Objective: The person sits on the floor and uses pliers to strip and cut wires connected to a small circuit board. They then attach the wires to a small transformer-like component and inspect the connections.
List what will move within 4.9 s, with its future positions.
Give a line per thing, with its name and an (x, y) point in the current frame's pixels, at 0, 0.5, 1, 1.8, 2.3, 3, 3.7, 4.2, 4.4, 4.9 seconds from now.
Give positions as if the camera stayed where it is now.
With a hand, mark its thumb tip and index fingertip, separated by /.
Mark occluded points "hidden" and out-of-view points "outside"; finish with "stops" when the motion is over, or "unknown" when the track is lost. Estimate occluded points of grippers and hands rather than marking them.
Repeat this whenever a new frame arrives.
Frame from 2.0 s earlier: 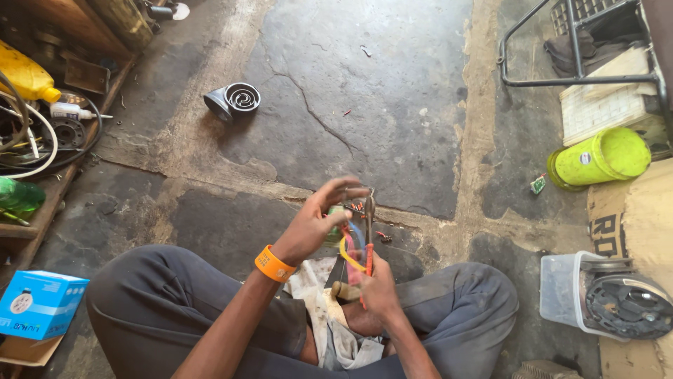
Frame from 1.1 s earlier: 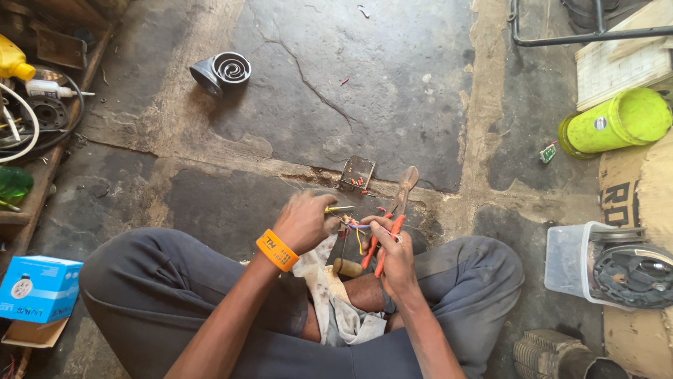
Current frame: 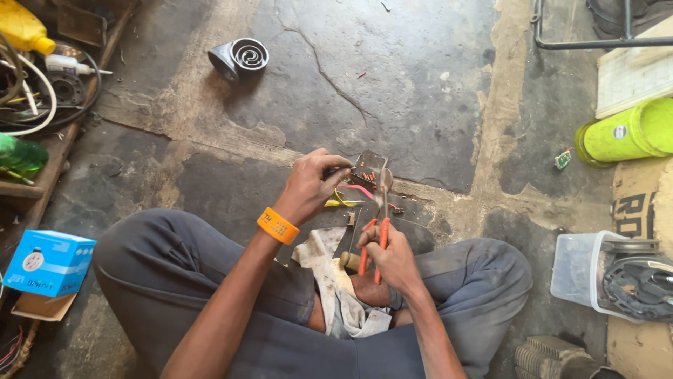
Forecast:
red-handled cutting pliers: (380, 216) (372, 212) (361, 220) (369, 217) (372, 216) (368, 215) (366, 219) (360, 222) stops
small circuit board with coloured wires: (339, 189) (340, 183) (346, 182) (354, 192) (356, 194) (357, 197) (356, 201) (353, 204) stops
left hand: (347, 172)/(348, 166) (337, 172)/(341, 161) (343, 175)/(344, 165) (357, 184)/(360, 177) (356, 186)/(363, 180) (360, 190)/(361, 184) (361, 189)/(360, 183) (361, 190)/(360, 186) stops
right hand: (372, 248)/(364, 246) (374, 248)/(360, 220) (367, 255)/(350, 225) (369, 253)/(356, 214) (373, 251)/(365, 213) (364, 257)/(356, 226) (361, 253)/(354, 233) (360, 250)/(350, 232) (355, 256)/(342, 241) (355, 251)/(350, 231)

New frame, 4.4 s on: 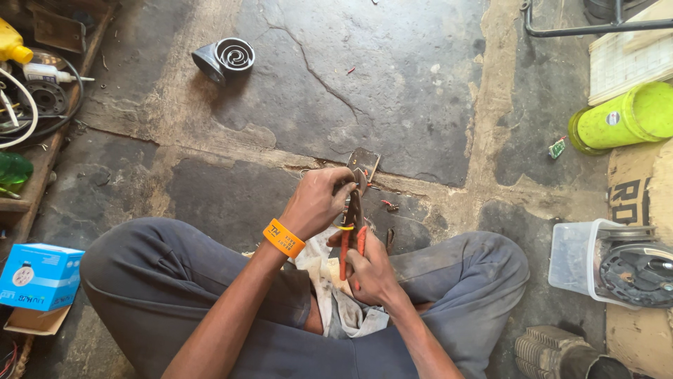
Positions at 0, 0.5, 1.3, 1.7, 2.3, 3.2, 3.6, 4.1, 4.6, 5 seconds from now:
red-handled cutting pliers: (353, 219) (351, 218) (348, 231) (346, 230) (412, 205) (407, 210) (414, 212) (407, 212) stops
small circuit board with coloured wires: (345, 201) (344, 200) (342, 210) (340, 209) (330, 199) (341, 190) (346, 177) (362, 195) (331, 200) (326, 207)
left hand: (354, 185)/(351, 184) (353, 187)/(351, 185) (349, 190)/(343, 191) (349, 191)/(345, 190) (334, 162)/(333, 163) (346, 177)/(345, 173) (346, 180)/(346, 174) (338, 160)/(343, 158) (319, 154)/(325, 155) (319, 147)/(326, 154)
right hand: (351, 253)/(338, 238) (351, 248)/(346, 228) (339, 261)/(326, 255) (341, 259)/(327, 241) (403, 231)/(396, 198) (407, 231)/(398, 202) (417, 228)/(406, 201) (412, 228)/(400, 205) (407, 219)/(402, 203) (408, 219)/(399, 207)

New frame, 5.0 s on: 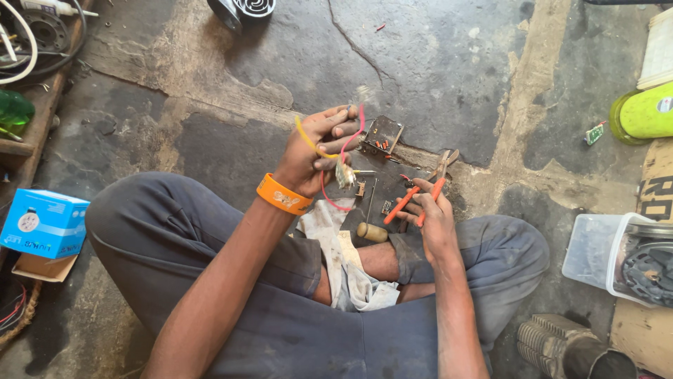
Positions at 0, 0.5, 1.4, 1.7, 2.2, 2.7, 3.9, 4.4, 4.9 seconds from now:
red-handled cutting pliers: (429, 187) (442, 183) (427, 207) stops
small circuit board with coloured wires: (345, 174) (321, 202) (334, 211) (376, 195) (373, 159) (363, 153) (340, 145) (339, 141) (349, 157)
left hand: (343, 108)/(350, 115) (333, 118)/(327, 129) (343, 127)/(332, 144) (381, 144)/(376, 164) (376, 149)/(374, 148) (362, 149)/(357, 147) (354, 140)/(355, 141) (357, 139)/(355, 142) (354, 146)/(353, 156)
right hand: (424, 194)/(416, 181) (425, 190)/(433, 180) (405, 192)/(399, 180) (394, 192)/(381, 186) (425, 148)/(420, 141) (406, 183)/(405, 174) (421, 181)/(425, 175) (415, 176)/(418, 171) (410, 170)/(411, 166)

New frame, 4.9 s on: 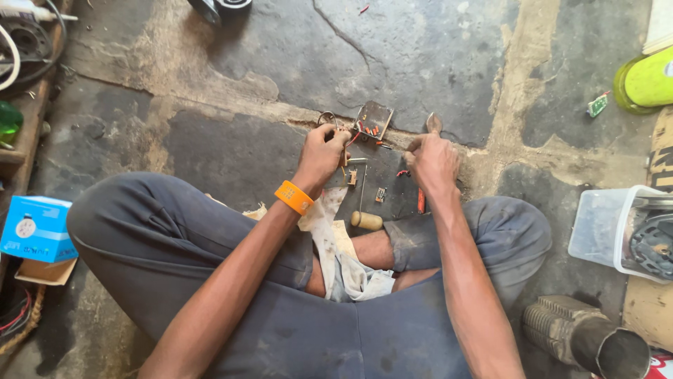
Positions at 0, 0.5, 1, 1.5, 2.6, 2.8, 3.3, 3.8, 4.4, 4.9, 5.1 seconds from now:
small circuit board with coloured wires: (343, 144) (348, 154) (358, 164) (363, 165) (369, 157) stops
left hand: (347, 133)/(346, 143) (359, 142)/(354, 149) (358, 153)/(361, 157) (365, 153)/(368, 156) (369, 156)/(375, 145) (370, 155)/(376, 143) (372, 156)/(377, 142) (371, 154)/(374, 147) (367, 147)/(370, 141) (372, 152)/(373, 142) (372, 153)/(373, 143)
right hand: (407, 154)/(408, 150) (415, 157)/(410, 152) (394, 141)/(389, 134) (380, 152)/(374, 145) (387, 154)/(381, 143) (388, 152)/(383, 142) (389, 152)/(384, 145) (389, 153)/(383, 143) (388, 151)/(382, 146) (385, 155)/(379, 149) (385, 156)/(380, 149)

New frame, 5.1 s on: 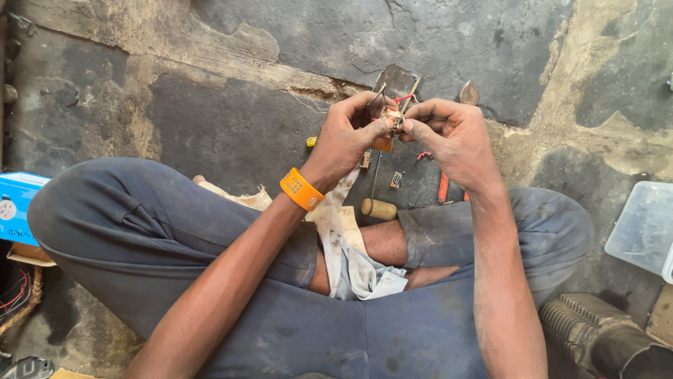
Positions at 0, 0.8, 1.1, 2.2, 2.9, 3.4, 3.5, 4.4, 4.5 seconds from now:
small circuit board with coloured wires: (389, 128) (397, 137) (398, 140) (407, 150) stops
left hand: (393, 123)/(395, 110) (400, 128)/(397, 114) (399, 130)/(402, 117) (405, 140)/(411, 124) stops
right hand: (408, 126)/(403, 117) (410, 123)/(408, 115) (414, 124)/(408, 117) (421, 130)/(416, 134) (422, 131)/(415, 136) (423, 132)/(416, 132) (423, 138)/(417, 138) (425, 130)/(421, 132) (425, 131)/(420, 134)

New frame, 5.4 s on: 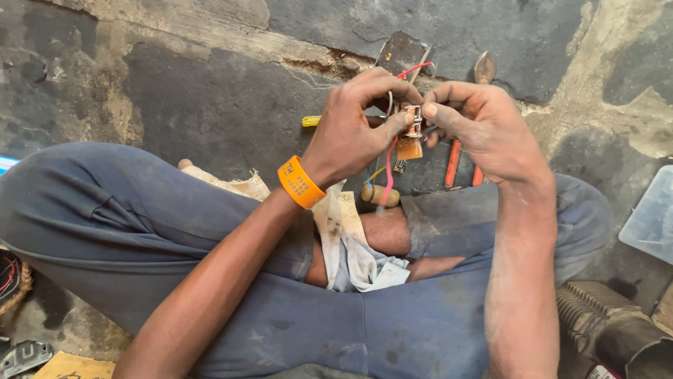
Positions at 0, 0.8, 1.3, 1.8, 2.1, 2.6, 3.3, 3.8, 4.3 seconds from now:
small circuit board with coloured wires: (410, 130) (416, 133) (412, 137) (415, 131) (417, 136) (411, 141) (417, 140) (418, 141) (416, 148)
left hand: (411, 114)/(416, 100) (417, 122)/(427, 102) (417, 127)/(429, 109) (424, 131)/(432, 106) (423, 133)/(432, 111) (417, 133)/(427, 115) (424, 132)/(433, 114) (416, 126)/(427, 109) (417, 128)/(427, 116)
right hand: (428, 112)/(421, 115) (441, 108)/(430, 109) (441, 113)/(429, 117) (436, 126)/(432, 119) (439, 130)/(435, 121) (444, 116)/(432, 118) (443, 125)/(438, 119) (440, 117)/(437, 116) (438, 123)/(432, 121)

